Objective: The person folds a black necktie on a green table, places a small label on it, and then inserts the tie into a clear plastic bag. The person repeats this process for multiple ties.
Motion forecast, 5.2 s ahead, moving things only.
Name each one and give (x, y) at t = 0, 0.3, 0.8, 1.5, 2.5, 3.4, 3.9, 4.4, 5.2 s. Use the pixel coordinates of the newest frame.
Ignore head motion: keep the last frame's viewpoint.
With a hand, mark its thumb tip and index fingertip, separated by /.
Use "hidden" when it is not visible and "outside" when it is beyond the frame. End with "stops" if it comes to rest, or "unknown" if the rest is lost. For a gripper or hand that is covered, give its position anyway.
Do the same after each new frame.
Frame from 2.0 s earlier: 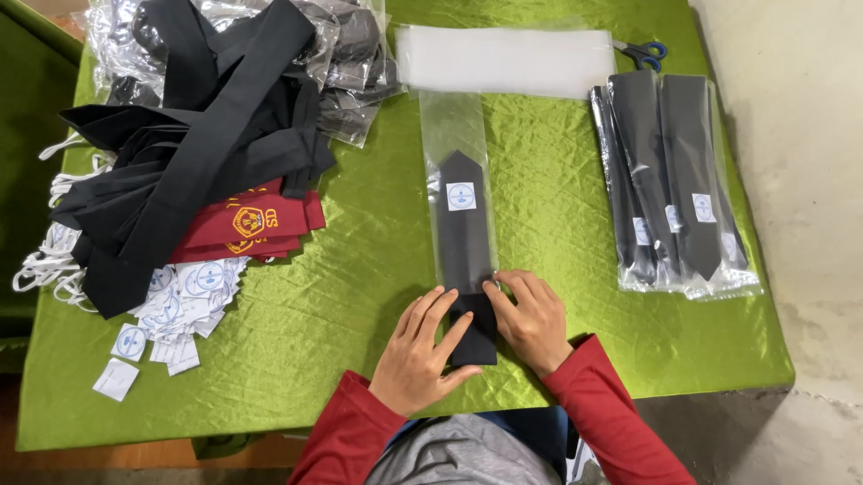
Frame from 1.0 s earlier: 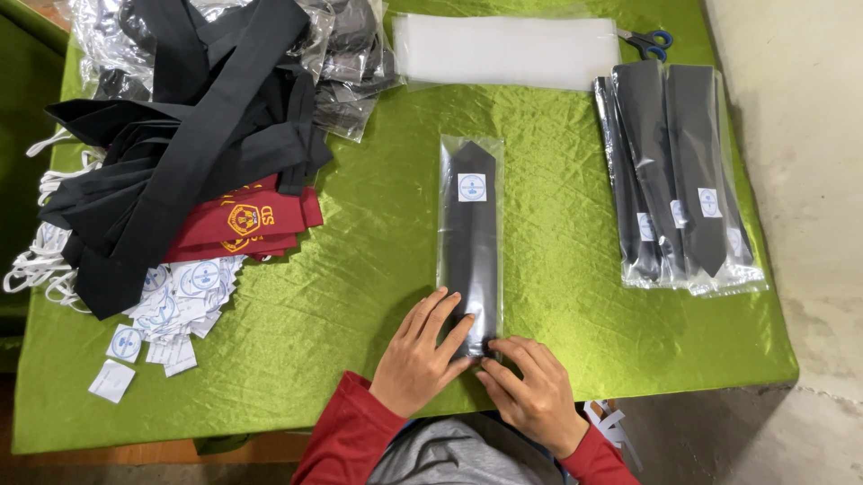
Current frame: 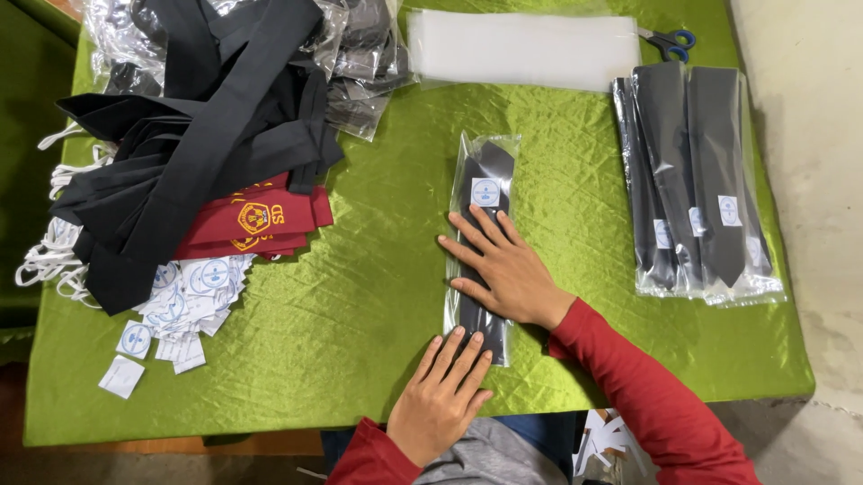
right hand: (451, 285)/(439, 236) (451, 246)/(441, 199) (456, 198)/(453, 154) (492, 210)/(486, 186) (449, 325)/(425, 292) (441, 261)/(433, 215) (439, 257)/(432, 210) (448, 209)/(445, 162) (526, 150)/(534, 132)

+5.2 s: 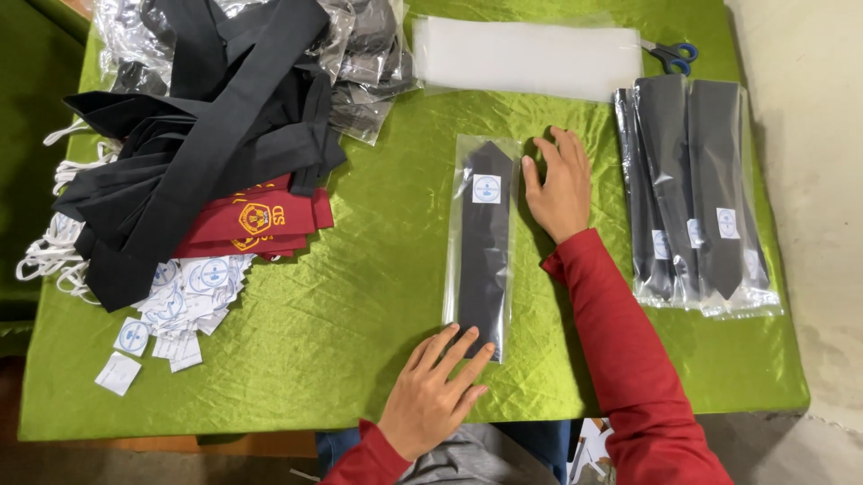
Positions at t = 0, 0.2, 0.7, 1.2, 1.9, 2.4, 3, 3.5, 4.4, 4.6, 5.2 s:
folded black necktie with white label: (484, 251) (484, 251) (487, 254) (483, 237) (463, 206) (466, 169) (479, 179) (486, 218) (479, 209) (480, 209) (481, 199)
clear plastic bag: (481, 248) (481, 248) (482, 251) (476, 234) (457, 203) (461, 169) (473, 180) (484, 220) (478, 214) (478, 213) (480, 206)
left hand: (485, 384)/(491, 345) (471, 324)/(461, 285) (474, 194)/(456, 185) (467, 198)/(458, 168) (437, 183)/(419, 159) (324, 190)/(404, 149) (305, 169)/(416, 150) (471, 223)/(473, 186) (463, 162)/(462, 140) (460, 167)/(460, 143) (452, 161)/(451, 134)
right hand: (527, 160)/(536, 141) (523, 192)/(530, 179) (495, 209)/(512, 191) (504, 193)/(494, 183) (482, 243)/(483, 187) (566, 166)/(574, 151) (588, 147)/(576, 143) (557, 130)/(549, 111) (498, 152)/(496, 170) (494, 156)/(492, 174) (497, 162)/(496, 169)

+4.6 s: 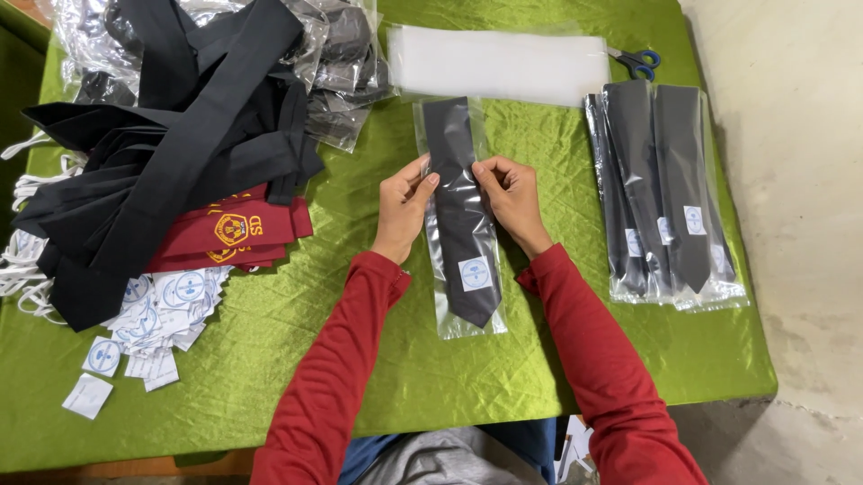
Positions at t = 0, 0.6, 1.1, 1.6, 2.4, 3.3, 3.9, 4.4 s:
folded black necktie with white label: (460, 213) (461, 203) (651, 159) (683, 181) (676, 188) stops
clear plastic bag: (458, 217) (460, 210) (659, 165) (683, 187) (680, 194) stops
left hand: (439, 172)/(438, 148) (431, 166)/(429, 140) (441, 181)/(446, 157) (453, 194)/(459, 177) (454, 198)/(461, 181) (433, 194)/(447, 184) (435, 195)/(446, 188) (382, 164)/(388, 152)
right hand: (472, 161)/(471, 178) (475, 167)/(474, 174) (705, 121)/(696, 140) (710, 130)/(719, 138) (610, 185)/(641, 145) (589, 194)/(602, 161) (440, 231)/(445, 206) (428, 230)/(433, 211)

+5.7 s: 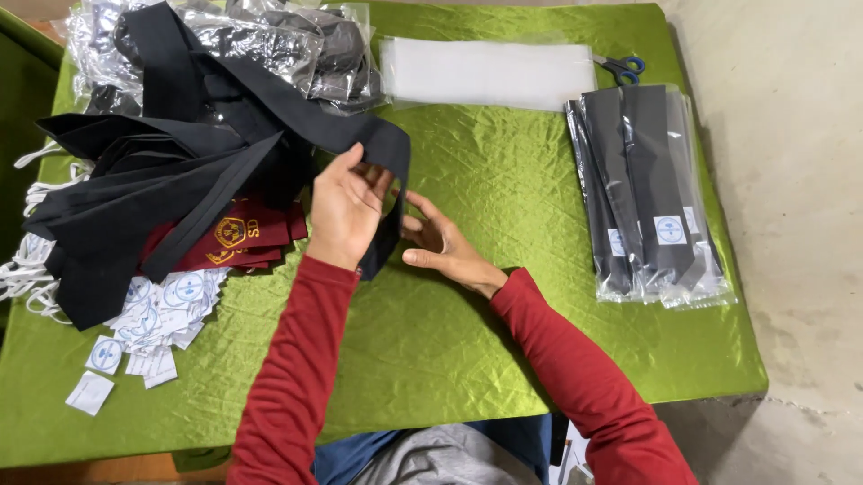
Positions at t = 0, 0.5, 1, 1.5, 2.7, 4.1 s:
long black necktie: (378, 137) (387, 186) (392, 180) (388, 186) (365, 200) (370, 200)
left hand: (364, 151)/(367, 144) (319, 163)/(316, 136) (247, 163)/(229, 144) (169, 185)/(140, 169) (387, 227)/(391, 182) (396, 210)/(403, 201)
right hand: (399, 262)/(397, 190) (460, 217)/(451, 181) (569, 199)/(563, 156) (634, 153)/(645, 145) (400, 248)/(400, 202) (424, 227)/(422, 214)

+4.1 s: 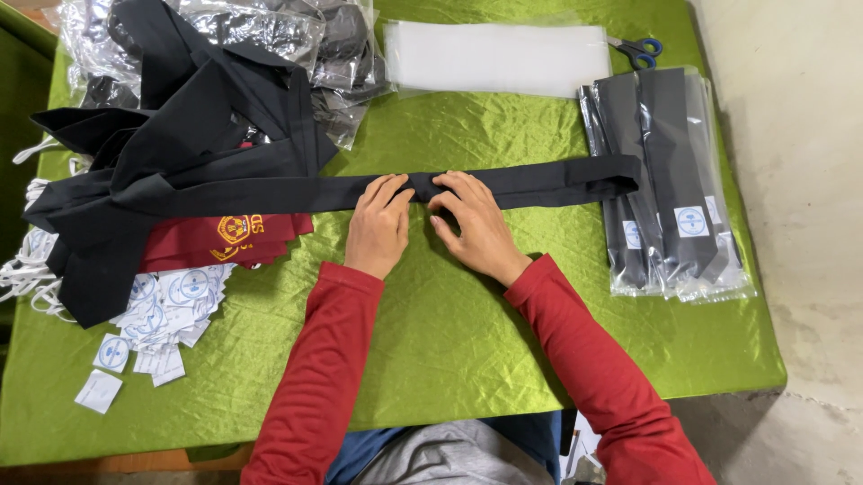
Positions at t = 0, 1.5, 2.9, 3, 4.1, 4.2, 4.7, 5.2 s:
left hand: (405, 202)/(412, 192) (398, 208)/(416, 200) (397, 209)/(416, 201) (397, 209)/(416, 201) (387, 194)/(386, 181) (396, 197)/(397, 188) (395, 203)/(399, 201) (389, 207)/(397, 205)
right hand: (433, 219)/(432, 207) (430, 198)/(431, 188) (433, 200)/(432, 177) (433, 200)/(432, 177) (510, 180)/(516, 175) stops

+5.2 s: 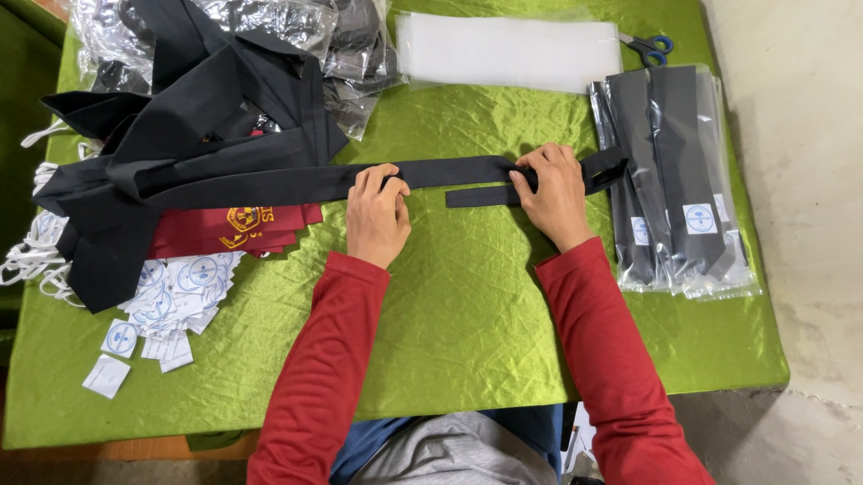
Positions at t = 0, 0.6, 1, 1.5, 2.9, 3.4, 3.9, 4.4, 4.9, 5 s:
long black necktie: (378, 178) (381, 174) (381, 171) (343, 164) (304, 187) (381, 183) (411, 201) (415, 172) (418, 187) (419, 186)
left hand: (396, 199)/(403, 197) (409, 202)/(420, 213) (442, 199)/(443, 182) (318, 165)/(322, 168) (242, 194)/(219, 196) (438, 219)/(439, 209) (464, 221)/(463, 196) (392, 185)/(421, 166) (435, 193)/(441, 193) (434, 193)/(440, 195)
right hand: (516, 173)/(521, 171) (512, 163)/(517, 163) (450, 208)/(460, 201) (486, 231)/(489, 223) (616, 132)/(598, 143) (494, 183)/(467, 182) (507, 195)/(510, 210) (482, 202)/(485, 209) (451, 217)/(457, 169) (444, 212)/(459, 174)

